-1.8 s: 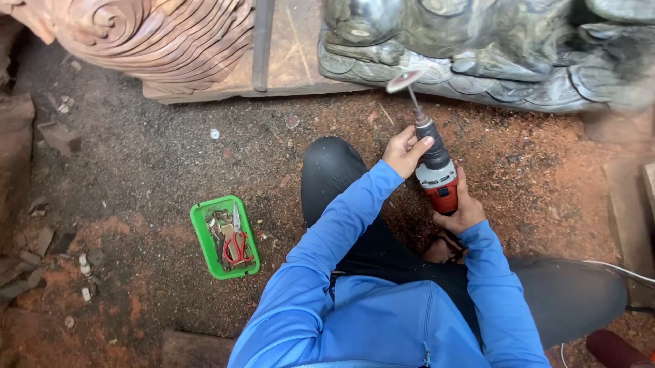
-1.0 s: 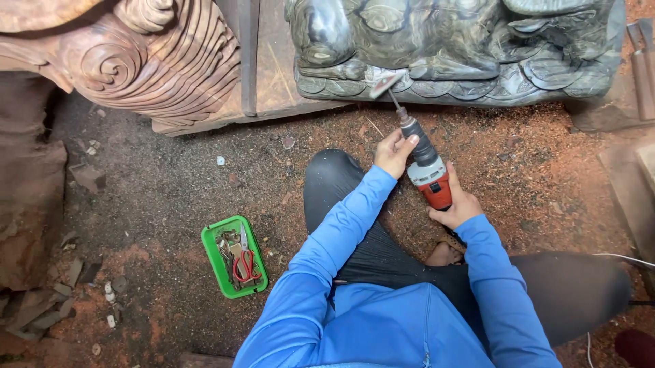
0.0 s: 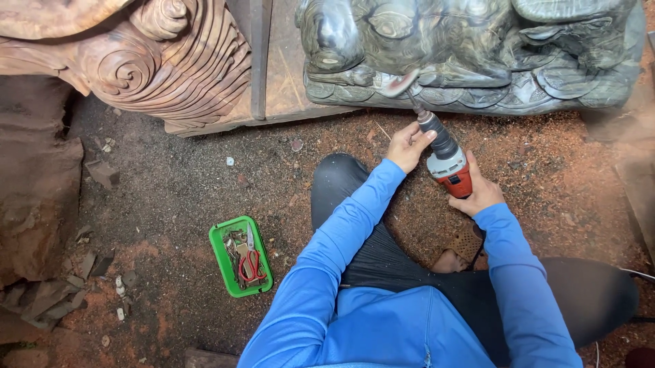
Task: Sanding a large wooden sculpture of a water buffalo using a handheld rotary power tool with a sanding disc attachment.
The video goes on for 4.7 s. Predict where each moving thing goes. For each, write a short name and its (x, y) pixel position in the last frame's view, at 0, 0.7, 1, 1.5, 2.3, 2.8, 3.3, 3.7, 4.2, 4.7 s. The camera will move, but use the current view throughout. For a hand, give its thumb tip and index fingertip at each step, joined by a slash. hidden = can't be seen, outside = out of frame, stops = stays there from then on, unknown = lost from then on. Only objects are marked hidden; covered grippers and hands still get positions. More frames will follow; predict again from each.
red and grey rotary sander: (446, 162) (436, 158) (436, 159) (449, 156) (453, 157) (459, 153) (468, 151) (480, 149) (470, 153) (471, 147)
left hand: (434, 133)/(435, 119) (423, 130)/(422, 115) (427, 129)/(425, 113) (449, 120)/(444, 110) (445, 118)/(441, 115) (448, 120)/(442, 114) (458, 117)/(453, 108) (472, 110)/(466, 103) (457, 115)/(453, 107) (458, 110)/(454, 100)
right hand: (449, 200)/(470, 150) (440, 194)/(458, 146) (438, 199)/(459, 149) (438, 196)/(473, 145) (450, 201)/(473, 144) (462, 194)/(481, 142) (467, 193)/(489, 139) (474, 195)/(500, 138) (472, 196)/(492, 141) (471, 193)/(495, 135)

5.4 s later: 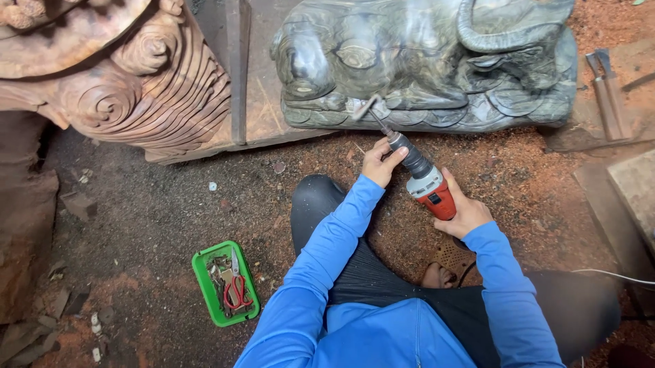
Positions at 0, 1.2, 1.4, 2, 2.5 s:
red and grey rotary sander: (424, 181) (400, 177) (397, 175) (379, 172) (368, 172)
left hand: (405, 149)/(402, 142) (390, 149)/(384, 140) (386, 150)/(380, 140) (373, 149)/(367, 138) (363, 152)/(353, 142)
right hand: (434, 221)/(446, 169) (400, 210)/(417, 161) (400, 208)/(415, 160) (373, 199)/(389, 157) (369, 201)/(383, 166)

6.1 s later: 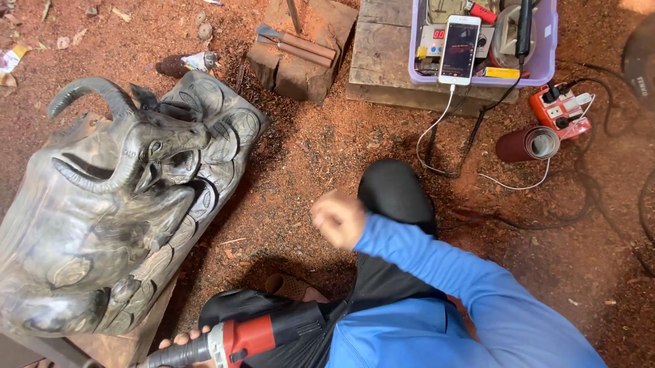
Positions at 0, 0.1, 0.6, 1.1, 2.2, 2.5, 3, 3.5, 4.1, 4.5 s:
red and grey rotary sander: (218, 346) (218, 340) (259, 300) (328, 204) (257, 242) (244, 250) (227, 248) (225, 256) (225, 259) (227, 249)
grey-green water buffalo sculpture: (123, 210) (123, 210) (123, 210) (142, 189) (123, 192) stops
left hand: (153, 364)/(161, 337) (152, 364)/(161, 333) (182, 318)/(176, 285) (142, 266)/(97, 306) (215, 245)/(209, 228) (213, 239)/(209, 232) (190, 247)/(193, 239) (203, 255)/(200, 251) (175, 264)/(182, 256) (193, 251)/(196, 245)
right hand: (321, 215)/(319, 216) (297, 264)/(292, 248) (293, 327)/(275, 287) (334, 264)/(319, 228) (294, 268)/(262, 210) (282, 277)/(242, 227) (270, 268)/(221, 230) (264, 278)/(225, 240) (293, 271)/(251, 245) (286, 257)/(248, 239)

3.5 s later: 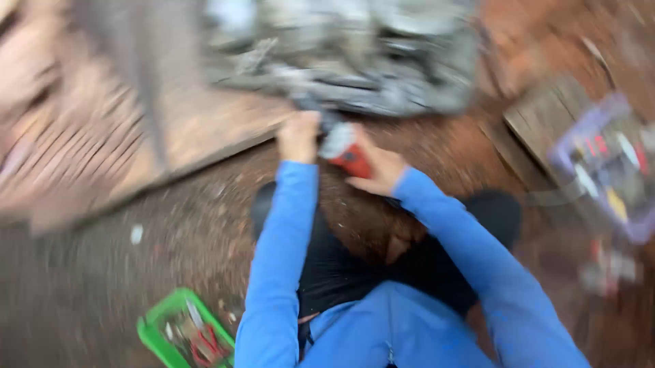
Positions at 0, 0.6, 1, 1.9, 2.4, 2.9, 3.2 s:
red and grey rotary sander: (337, 142) (341, 144) (337, 140) (336, 123) (301, 121) (298, 119) (316, 130)
left hand: (318, 125)/(316, 121) (307, 109)/(311, 110) (311, 115)/(314, 114) (310, 96)/(306, 88) (270, 87)/(269, 91) (265, 85)/(266, 87) (287, 99)/(288, 96)
right hand: (352, 186)/(359, 131) (372, 202)/(371, 154) (368, 189)/(365, 148) (367, 169)/(360, 124) (344, 173)/(327, 122) (338, 172)/(322, 120) (353, 184)/(341, 129)

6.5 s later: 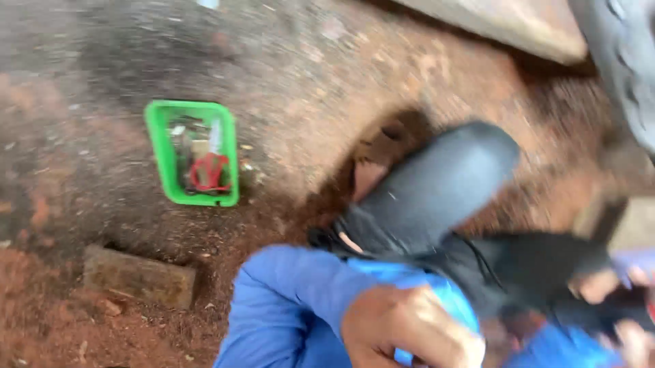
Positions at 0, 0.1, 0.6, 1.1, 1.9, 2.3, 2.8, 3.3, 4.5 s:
red and grey rotary sander: (647, 305) outside outside (575, 200) (565, 140) (563, 83) (560, 93) (552, 99) (574, 139)
left hand: outside outside outside (602, 162)/(595, 150) (575, 93)/(567, 80) (578, 29)/(540, 26) (574, 43)/(540, 36) (561, 50)/(526, 46) (567, 97)/(567, 94)
right hand: outside (650, 305)/outside (562, 298)/(628, 265) (518, 255)/(602, 215) (531, 214)/(598, 155) (532, 174)/(596, 99) (536, 181)/(594, 108) (540, 189)/(593, 113) (556, 221)/(609, 158)

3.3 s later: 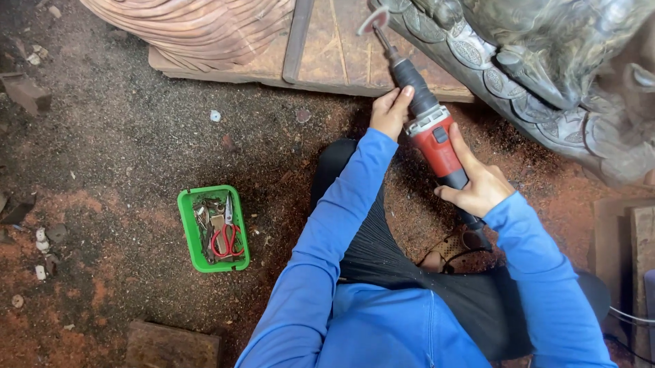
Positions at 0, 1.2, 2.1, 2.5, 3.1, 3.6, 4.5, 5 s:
red and grey rotary sander: (428, 120) (459, 148) (466, 161) (474, 173) (482, 175) (508, 167) (504, 130) (471, 90)
left hand: (420, 83)/(408, 85) (443, 116)/(448, 114) (451, 128)/(455, 126) (460, 141)/(465, 135) (474, 143)/(476, 135) (488, 133)/(492, 135) (474, 99)/(483, 99) (443, 59)/(455, 60)
right hand: (435, 193)/(454, 124) (467, 221)/(488, 157) (471, 232)/(496, 170) (479, 242)/(503, 182) (480, 239)/(508, 186) (530, 242)/(539, 175) (539, 209)/(538, 139) (500, 167)/(499, 94)

